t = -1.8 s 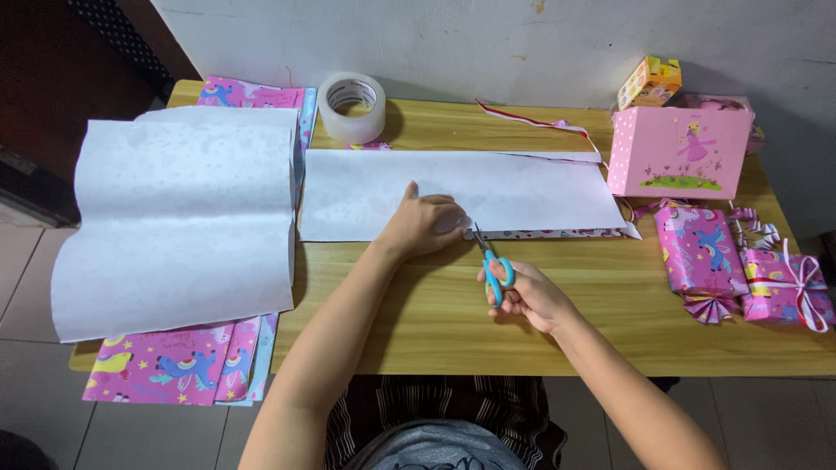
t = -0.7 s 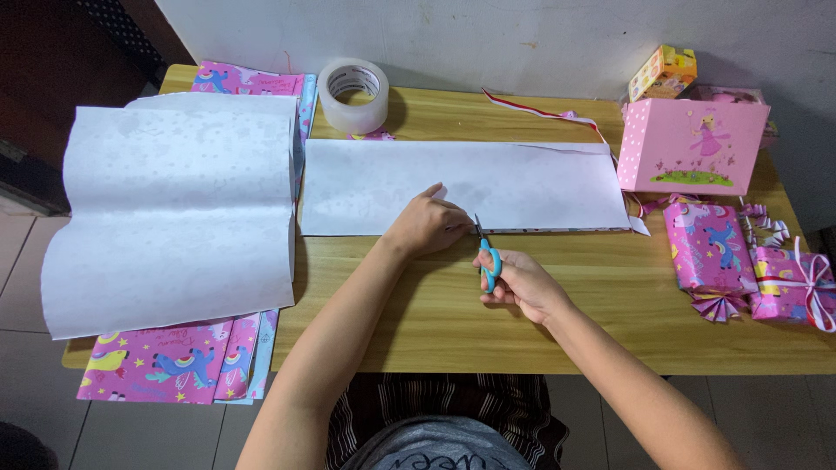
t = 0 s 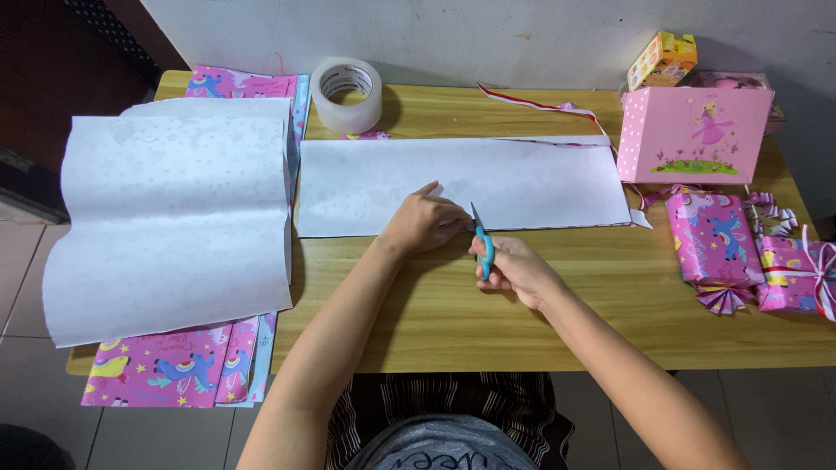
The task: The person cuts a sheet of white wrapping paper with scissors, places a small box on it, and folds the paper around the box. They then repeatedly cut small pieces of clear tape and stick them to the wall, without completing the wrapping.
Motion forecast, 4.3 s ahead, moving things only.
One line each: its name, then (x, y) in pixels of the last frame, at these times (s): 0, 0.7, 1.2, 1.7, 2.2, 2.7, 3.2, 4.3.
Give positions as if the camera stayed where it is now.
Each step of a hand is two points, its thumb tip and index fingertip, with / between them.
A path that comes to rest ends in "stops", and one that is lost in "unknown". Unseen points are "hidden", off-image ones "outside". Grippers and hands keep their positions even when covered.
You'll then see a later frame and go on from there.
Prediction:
blue-handled scissors: (485, 240) (483, 237) (482, 227) (478, 219) (477, 212) (477, 205) (476, 198) (474, 187)
left hand: (463, 224)/(464, 221) (463, 228)/(460, 180) stops
right hand: (478, 242)/(473, 256) (474, 245)/(477, 257) (475, 230)/(471, 242) (468, 223)/(466, 234) (467, 214)/(465, 228) (467, 205)/(471, 224) (470, 196)/(470, 216) (464, 188)/(466, 205)

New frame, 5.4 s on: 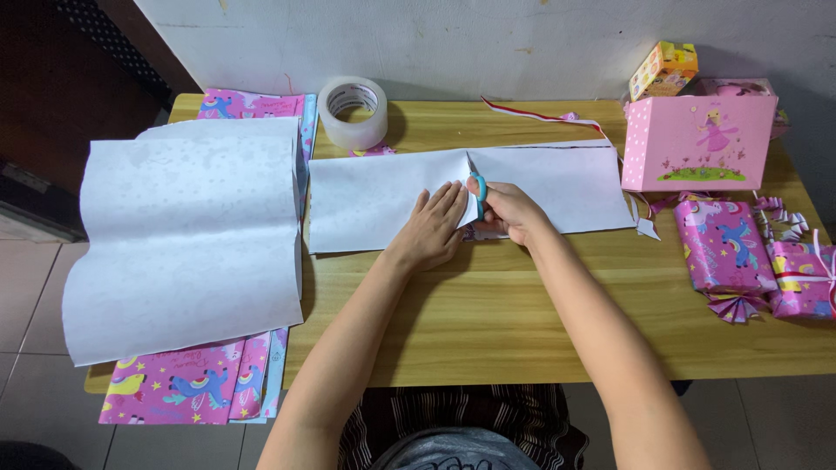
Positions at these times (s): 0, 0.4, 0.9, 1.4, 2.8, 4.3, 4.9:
blue-handled scissors: (477, 183) (477, 179) (475, 178) (553, 163) (615, 150) (504, 187) (480, 137)
long folded white patterned wrapping paper: (461, 196) (461, 194) (459, 194) (476, 211) stops
small rectangular piece of wrapping paper: hidden hidden hidden (531, 192) (557, 182) (237, 169) (225, 203)
left hand: (462, 230)/(462, 190) (461, 230)/(462, 189) (462, 229)/(461, 190) (460, 200)/(456, 183) (488, 146)/(490, 137) (166, 214)/(167, 201) (362, 207)/(339, 176)
right hand: (470, 180)/(471, 202) (469, 179)/(468, 197) (465, 182)/(465, 195) (538, 178)/(554, 171) (588, 159)/(601, 150) (496, 203)/(505, 185) (477, 152)/(493, 127)

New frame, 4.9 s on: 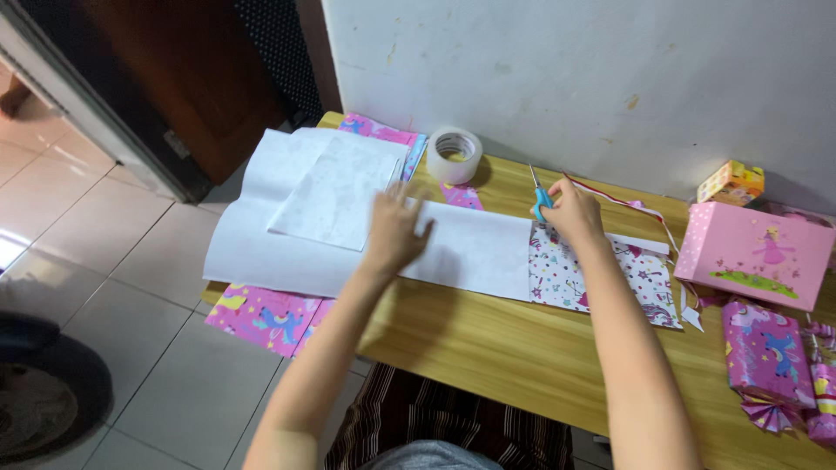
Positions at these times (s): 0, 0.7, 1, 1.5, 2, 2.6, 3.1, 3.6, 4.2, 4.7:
long folded white patterned wrapping paper: (529, 261) (529, 261) (521, 254) (531, 229) (522, 184) (507, 181) (486, 191) (451, 208) (389, 228) (312, 302)
small rectangular piece of wrapping paper: (340, 192) (340, 192) (340, 192) (340, 192) (340, 192) (340, 192) (343, 183) (302, 156) (330, 147) (334, 150)
large creased white paper sheet: (281, 215) (281, 215) (281, 215) (281, 215) (281, 215) (319, 215) (315, 207) (285, 200) (305, 199) (307, 202)
left hand: (430, 222)/(421, 193) (478, 267)/(473, 232) (479, 266)/(474, 232) (444, 224)/(436, 187) (286, 195)/(235, 169) (281, 202)/(263, 196) (269, 206)/(269, 188) (226, 199)/(223, 171) (252, 194)/(251, 174) (256, 199)/(257, 180)
right hand: (533, 211)/(552, 195) (546, 203)/(556, 196) (521, 233)/(529, 217) (553, 202)/(555, 191) (575, 154)/(572, 141) (548, 179)/(543, 165) (530, 191)/(526, 173) (503, 205)/(500, 191) (401, 228)/(407, 216) (380, 212)/(390, 193)

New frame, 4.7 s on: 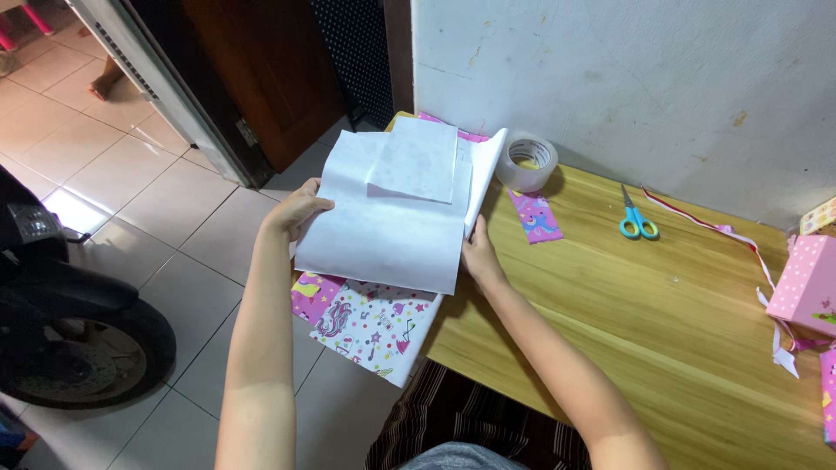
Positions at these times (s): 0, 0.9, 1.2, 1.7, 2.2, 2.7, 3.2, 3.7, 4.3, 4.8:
small rectangular piece of wrapping paper: (415, 162) (417, 165) (420, 167) (489, 160) (602, 244) (600, 315) (610, 334) stops
small yellow printed box: (820, 217) (820, 217) (820, 217) (820, 217) (820, 217) (820, 217) (820, 217) (820, 217) (819, 229) outside
left hand: (333, 205)/(333, 186) (381, 214)/(365, 170) (391, 215)/(369, 175) (434, 154)/(436, 151) (570, 219)/(570, 192) (556, 293)/(575, 266) (581, 329)/(597, 282) (621, 286)/(632, 248) (642, 262)/(660, 229) (639, 257)/(655, 222)
right hand: (452, 228)/(463, 208) (440, 219)/(437, 180) (446, 195)/(435, 182) (546, 183)/(541, 171) (660, 299)/(649, 281) (650, 330)/(653, 314) (624, 339)/(639, 296) (691, 294)/(709, 266) (809, 225)/outside (830, 216)/outside

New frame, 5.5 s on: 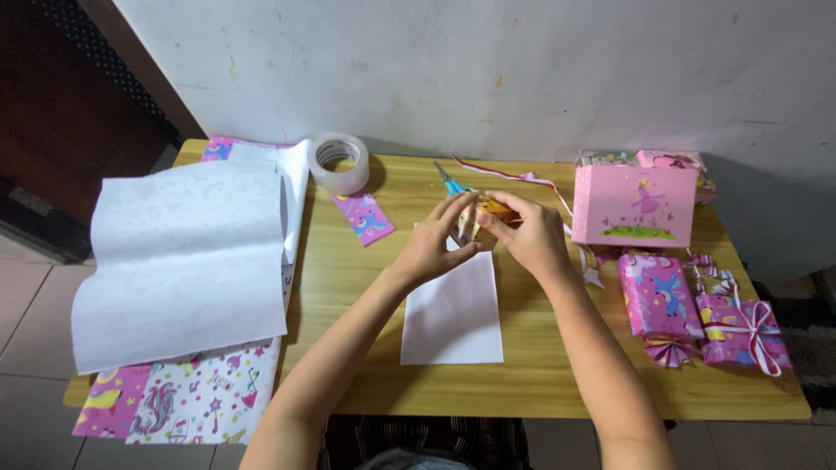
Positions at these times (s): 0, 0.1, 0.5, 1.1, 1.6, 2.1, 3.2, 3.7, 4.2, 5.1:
small rectangular piece of wrapping paper: (452, 298) (452, 298) (452, 298) (452, 298) (445, 285) (442, 289) (442, 289) (442, 289) (439, 284) (437, 264)
small yellow printed box: (481, 222) (473, 229) (457, 256) (447, 278) (446, 272) (446, 274) (446, 273) (446, 273) (445, 274) (445, 262)
left hand: (480, 249)/(472, 190) (474, 251)/(462, 199) (448, 260)/(443, 236) (402, 252)/(396, 238) (413, 268)/(413, 234) (435, 280)/(444, 261) stops
right hand: (477, 217)/(492, 193) (481, 218)/(487, 200) (458, 292)/(462, 228) (454, 312)/(452, 251) (451, 303)/(448, 247) (453, 307)/(450, 240) (431, 363)/(426, 327) (423, 348)/(402, 322) (432, 345)/(420, 333) (446, 284)/(450, 276)

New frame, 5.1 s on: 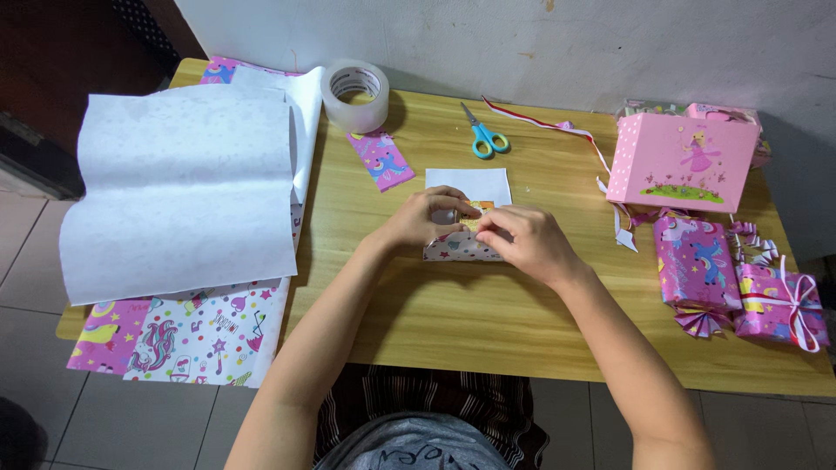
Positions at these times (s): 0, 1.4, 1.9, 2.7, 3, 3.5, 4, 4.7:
small rectangular piece of wrapping paper: (468, 215) (476, 217) (476, 219) (479, 223) (476, 238) (478, 237) (479, 220) (489, 216)
left hand: (461, 233)/(475, 213) (468, 269)/(471, 250) (469, 273)/(479, 244) (468, 273)/(481, 247) (468, 271)/(479, 248) (470, 275)/(482, 248) (458, 270)/(476, 240) (491, 266)/(437, 183)
right hand: (480, 236)/(485, 227) (476, 228)/(477, 200) (490, 210)/(479, 202) (495, 187)/(503, 181) (493, 218)/(499, 212) (495, 205)/(498, 196) (497, 213)/(494, 195) (489, 204)/(500, 204)

